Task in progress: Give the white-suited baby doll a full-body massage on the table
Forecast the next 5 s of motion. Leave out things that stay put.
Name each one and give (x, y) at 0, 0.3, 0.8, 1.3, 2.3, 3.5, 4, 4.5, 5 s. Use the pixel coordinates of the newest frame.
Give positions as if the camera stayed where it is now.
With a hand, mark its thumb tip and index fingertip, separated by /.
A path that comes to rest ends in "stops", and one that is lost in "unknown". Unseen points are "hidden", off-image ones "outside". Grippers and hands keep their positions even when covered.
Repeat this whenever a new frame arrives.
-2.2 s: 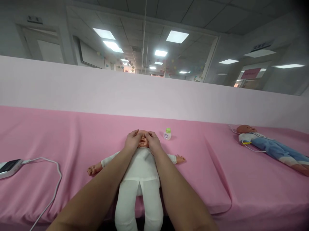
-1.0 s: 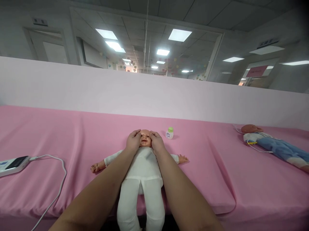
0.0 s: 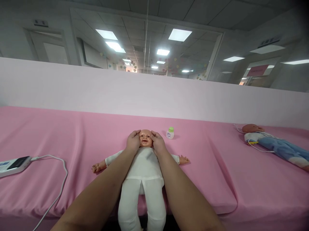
left hand: (140, 135)/(141, 131) (143, 134)/(141, 130) (139, 134)/(141, 131) (144, 133)/(141, 131) (140, 133)/(140, 130) (145, 138)/(141, 130) (146, 143)/(140, 131) (141, 138)/(140, 132) (145, 142)/(140, 132)
right hand: (150, 134)/(151, 131) (147, 135)/(151, 130) (151, 134)/(151, 131) (147, 135)/(151, 131) (150, 133)/(151, 131) (148, 134)/(150, 130) (144, 145)/(152, 132) (152, 139)/(151, 134) (147, 144)/(151, 134)

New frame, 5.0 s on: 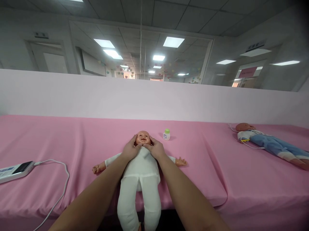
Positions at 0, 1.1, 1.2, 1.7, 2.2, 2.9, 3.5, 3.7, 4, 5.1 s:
left hand: (142, 144)/(137, 135) (141, 143)/(136, 135) (140, 142)/(136, 135) (142, 143)/(136, 135) (138, 141)/(136, 135) (140, 142)/(136, 135) (141, 141)/(135, 135) (139, 142)/(136, 135) (136, 140)/(136, 136) unknown
right hand: (144, 145)/(148, 136) (146, 143)/(148, 136) (147, 142)/(148, 137) (143, 145)/(148, 137) (147, 142)/(148, 136) (145, 144)/(148, 138) (144, 144)/(147, 138) (145, 144)/(148, 138) (149, 141)/(147, 138) (171, 137)/(169, 139)

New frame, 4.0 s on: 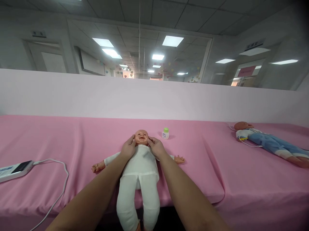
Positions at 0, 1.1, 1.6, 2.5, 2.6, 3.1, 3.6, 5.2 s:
right hand: (148, 140)/(146, 138) (169, 136)/(167, 138) (165, 133)/(167, 125) (156, 133)/(159, 126) (136, 152)/(141, 131) (114, 153)/(120, 138) (107, 162)/(116, 142) (140, 193)/(142, 165)

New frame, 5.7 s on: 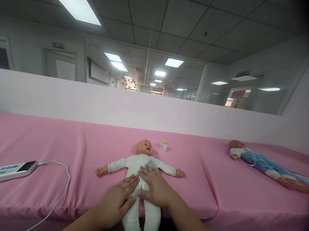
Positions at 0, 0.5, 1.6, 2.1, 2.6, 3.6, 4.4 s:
left hand: (136, 199)/(141, 180) (140, 196)/(145, 177) (136, 170)/(135, 159) (137, 172)/(139, 161) (150, 175)/(150, 162) (137, 164)/(137, 157) (146, 185)/(153, 175)
right hand: (137, 193)/(138, 170) (149, 178)/(151, 159) (138, 177)/(139, 162) (150, 166)/(149, 158) (152, 164)/(150, 157) (140, 177)/(141, 163) (153, 162)/(152, 162)

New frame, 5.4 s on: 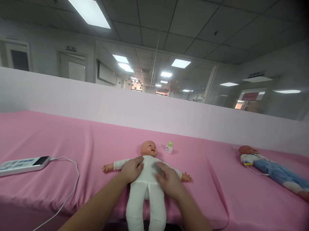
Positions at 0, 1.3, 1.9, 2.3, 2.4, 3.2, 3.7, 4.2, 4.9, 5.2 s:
left hand: (143, 164)/(145, 158) (142, 164)/(143, 157) (112, 167)/(116, 162) (119, 152)/(115, 148) (117, 149)/(114, 149) (117, 151)/(116, 152) (116, 153)/(116, 151) (118, 155)/(117, 152) (117, 153)/(117, 152) (118, 156)/(116, 151)
right hand: (155, 175)/(154, 165) (169, 170)/(168, 171) (184, 181)/(184, 180) (176, 159)/(178, 155) (177, 154)/(178, 157) (177, 160)/(179, 165) (179, 160)/(180, 164) (178, 162)/(178, 161) (178, 160)/(178, 163) (177, 163)/(177, 161)

